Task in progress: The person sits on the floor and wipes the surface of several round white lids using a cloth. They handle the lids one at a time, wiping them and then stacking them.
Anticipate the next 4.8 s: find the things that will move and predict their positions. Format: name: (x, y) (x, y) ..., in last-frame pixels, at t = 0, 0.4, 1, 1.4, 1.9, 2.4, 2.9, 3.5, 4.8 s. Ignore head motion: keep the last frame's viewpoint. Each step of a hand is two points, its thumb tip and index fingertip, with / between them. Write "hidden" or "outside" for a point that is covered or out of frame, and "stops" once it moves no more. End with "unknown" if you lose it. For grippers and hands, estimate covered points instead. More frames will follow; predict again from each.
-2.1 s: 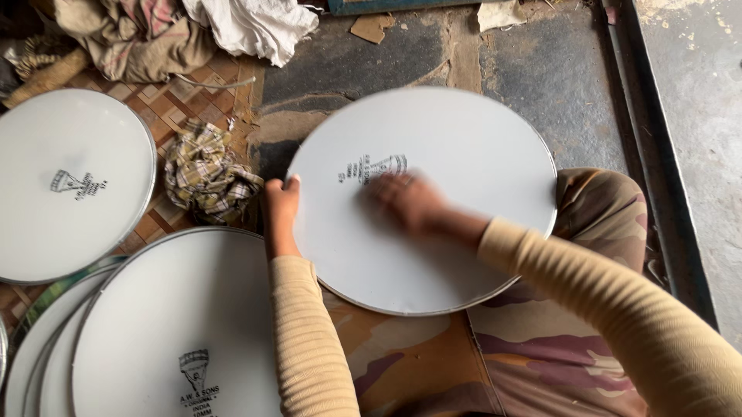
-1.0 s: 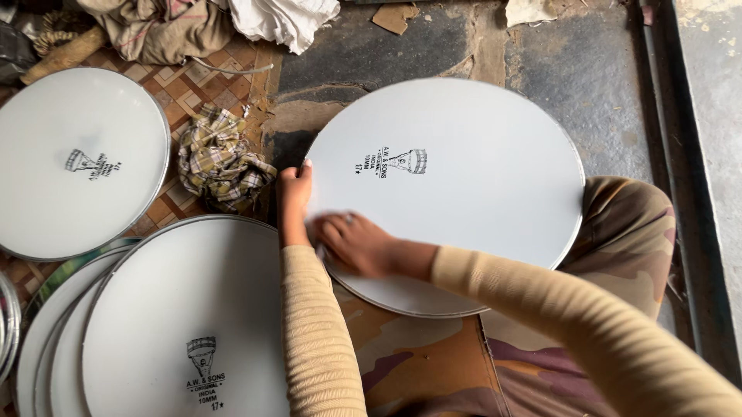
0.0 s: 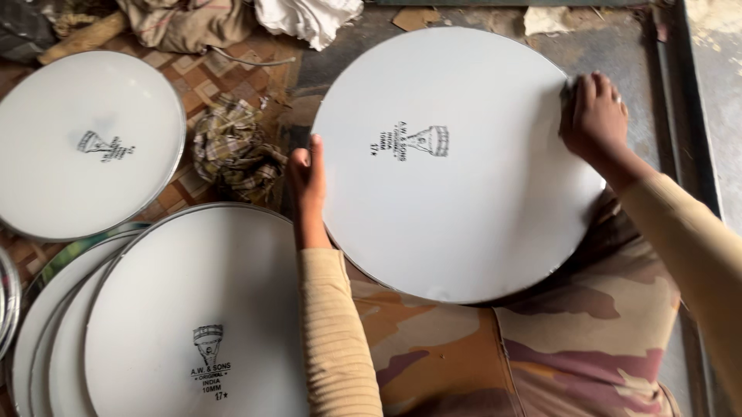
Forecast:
round white lid with black logo: (459, 164) (461, 165) (459, 172) (444, 150) (477, 42) (461, 174) (532, 179) (519, 181) (520, 175)
small grey patterned cloth: (570, 95) (347, 192) (512, 127) (495, 226) (615, 147) (624, 190) (683, 238) (543, 254) (407, 54)
left hand: (317, 138)/(307, 172) (309, 138)/(311, 169) (325, 149)/(317, 171) (300, 159)/(295, 179) (293, 183)/(265, 223) (516, 307)/(510, 315) (347, 182)/(340, 200) (345, 181)/(355, 201) (355, 184)/(353, 213)
right hand: (568, 98)/(580, 85) (363, 213)/(352, 191) (508, 130)/(513, 112) (504, 258)/(483, 242) (628, 139)/(639, 123) (645, 150)/(595, 138) (696, 218)/(687, 215) (553, 245)/(577, 219) (412, 88)/(393, 59)

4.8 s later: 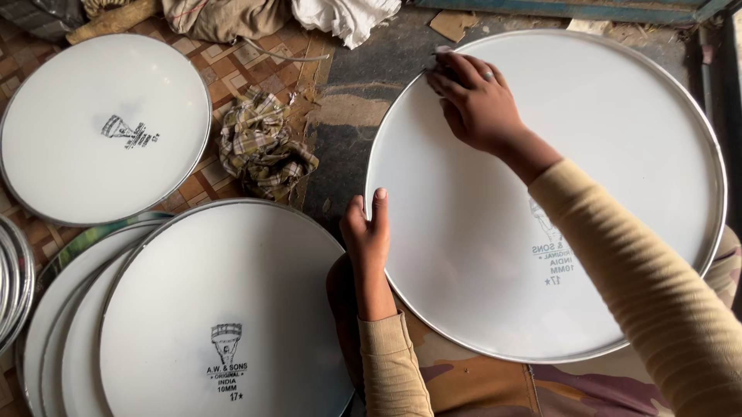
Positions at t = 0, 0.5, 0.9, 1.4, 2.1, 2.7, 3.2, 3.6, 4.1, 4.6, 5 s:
round white lid with black logo: (545, 196) (550, 193) (544, 205) (557, 200) (557, 189) (552, 197) (547, 202) (566, 175) (573, 187) (564, 207) (490, 79)
small grey patterned cloth: (441, 70) (397, 206) (552, 57) (484, 168) (458, 257) (568, 294) (686, 191) (524, 236) (442, 317) (524, 216) (542, 218)
left hand: (380, 193)/(373, 221) (370, 191)/(373, 214) (407, 202)/(385, 214) (393, 199)/(378, 215) (392, 192)/(369, 218) (384, 194)/(374, 211) (383, 193)/(374, 212) (388, 193)/(376, 209) (389, 194)/(377, 209) (399, 208)/(387, 199) (338, 244)/(329, 234)
right hand: (443, 103)/(427, 74) (424, 231)/(399, 210) (529, 104)/(531, 70) (500, 190)/(476, 168) (486, 284)/(463, 264) (579, 340)/(563, 301) (666, 239)/(668, 197) (548, 270)/(530, 240) (465, 369)/(434, 345) (524, 263)/(513, 246) (560, 243)/(547, 229)

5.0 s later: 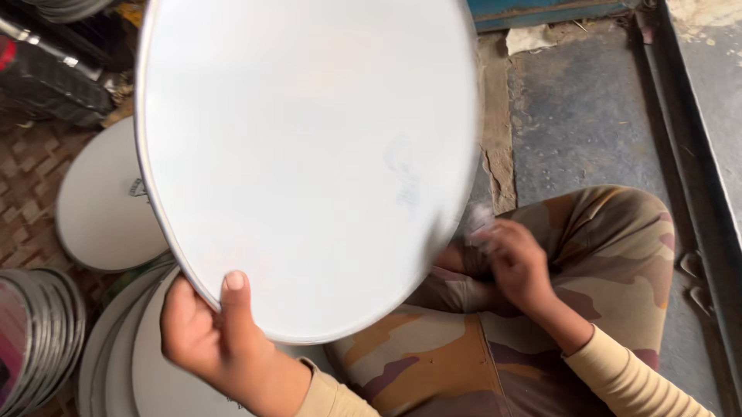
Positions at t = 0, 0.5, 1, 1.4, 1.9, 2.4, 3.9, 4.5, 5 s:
round white lid with black logo: (306, 133) (150, 130) (144, 194) (102, 172) (51, 199) stops
round white lid with black logo: (226, 359) (226, 359) (226, 359) (226, 359) (208, 360) (217, 354) (198, 368) (189, 396) (91, 177)
small grey patterned cloth: (479, 225) (475, 241) (471, 239) (482, 241) (473, 243) (472, 244) (470, 244) (466, 255) (476, 251)
left hand: (240, 278)/(241, 269) (65, 237)/(59, 214) (190, 263)/(182, 244) (122, 303)/(58, 312) (130, 403)/outside (147, 400)/outside (155, 337)/(118, 344) (118, 302)/(64, 328) outside
right hand: (499, 247)/(483, 235) (489, 253)/(481, 242) (484, 251)/(475, 237) (491, 249)/(482, 234) (482, 248)/(473, 237) (483, 252)/(474, 239) (476, 245)/(468, 233) (472, 259)/(463, 247) (480, 254)/(472, 241)

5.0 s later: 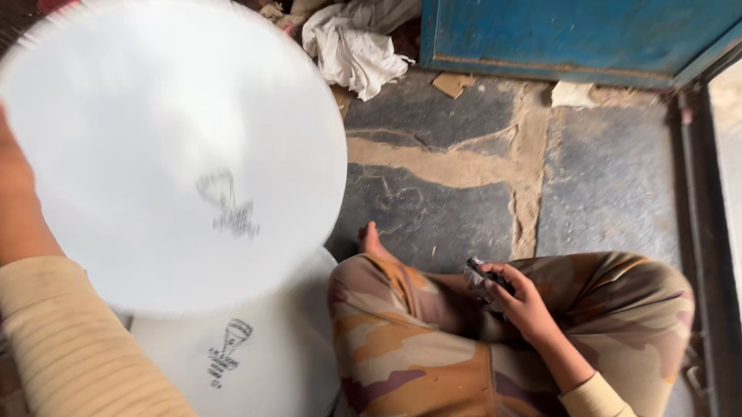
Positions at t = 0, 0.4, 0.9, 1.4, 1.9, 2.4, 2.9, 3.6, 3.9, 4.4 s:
round white lid with black logo: (172, 153) (307, 89) (488, 287) (492, 280) (524, 248) (521, 251) (522, 259) (527, 248) (530, 247) (535, 241)
small grey patterned cloth: (483, 281) (567, 284) (488, 346) (419, 324) (401, 315) (396, 227) (391, 225) (584, 92) (422, 237) (478, 104)
left hand: (21, 107)/outside (121, 114)/(155, 131) (374, 197)/(373, 198) (345, 222)/(348, 216) (372, 204)/(377, 210) (370, 188)/(378, 211) (372, 191)/(382, 211) (388, 191)/(382, 216) stops
right hand: (487, 285)/(481, 271) (575, 304)/(584, 285) (488, 385)/(477, 350) (446, 347)/(420, 324) (415, 329)/(392, 319) (400, 285)/(385, 259) (402, 257)/(385, 228) (615, 62)/(603, 49) (438, 265)/(418, 243) (473, 84)/(471, 71)

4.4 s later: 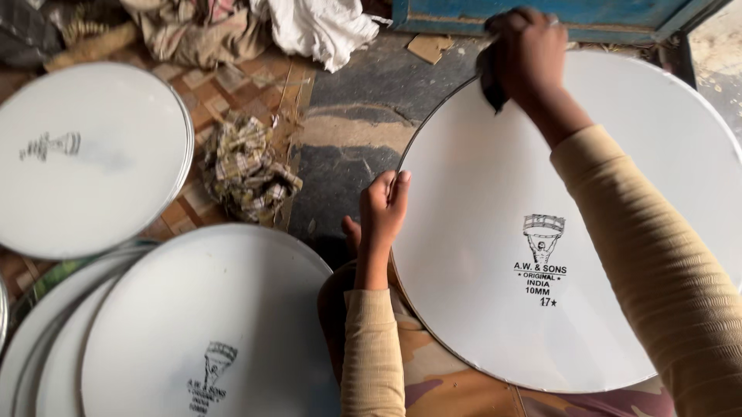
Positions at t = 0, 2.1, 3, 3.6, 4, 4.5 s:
round white lid with black logo: (568, 221) (558, 178) (554, 186) (564, 173) (562, 181) (553, 189)
small grey patterned cloth: (495, 67) (465, 220) (497, 213) (479, 316) (593, 133) (509, 332)
left hand: (402, 175)/(396, 197) (378, 177)/(376, 195) (391, 181)/(375, 197) (399, 181)/(375, 193) (402, 188)/(372, 198) (404, 186)/(374, 193)
right hand: (492, 43)/(488, 27) (472, 235)/(453, 222) (511, 231)/(492, 219) (504, 317)/(472, 300) (586, 146)/(574, 121) (526, 338)/(508, 314)

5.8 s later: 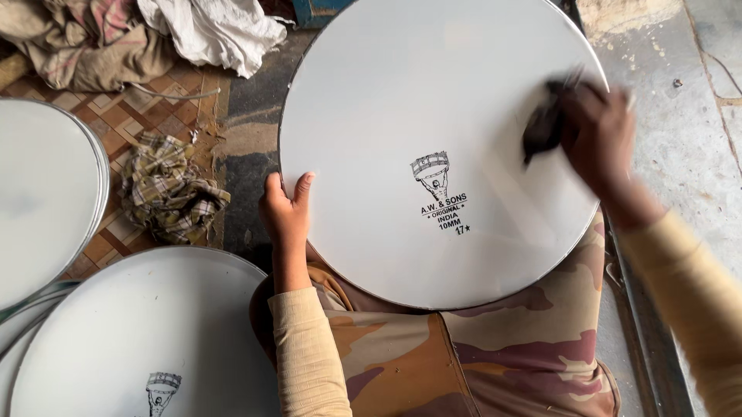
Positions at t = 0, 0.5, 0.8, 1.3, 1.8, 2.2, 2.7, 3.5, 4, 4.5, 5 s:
round white lid with black logo: (445, 144) (456, 152) (459, 152) (448, 162) (454, 150) (459, 150) (446, 144) (385, 177) (283, 237) (297, 206) (400, 182)
small grey patterned cloth: (548, 118) (554, 172) (526, 232) (529, 162) (476, 148) (403, 298) (590, 166) (569, 325) (371, 378) (387, 356) (394, 268)
left hand: (313, 174)/(294, 183) (309, 176)/(298, 189) (308, 177)/(296, 189) (308, 172)/(299, 186) (308, 175)/(299, 188) (314, 171)/(303, 186) (293, 175)/(291, 190) (264, 157)/(274, 150) (268, 333)/(270, 300) (220, 331)/(216, 304) (241, 199)/(253, 215)
right hand: (551, 129)/(544, 112) (561, 180)/(541, 163) (538, 239)/(527, 217) (537, 161)/(529, 137) (481, 169)/(465, 145) (425, 304)/(402, 281) (597, 156)/(598, 152) (535, 316)/(586, 298) (371, 395)/(366, 378) (401, 355)/(381, 349) (393, 280)/(386, 258)

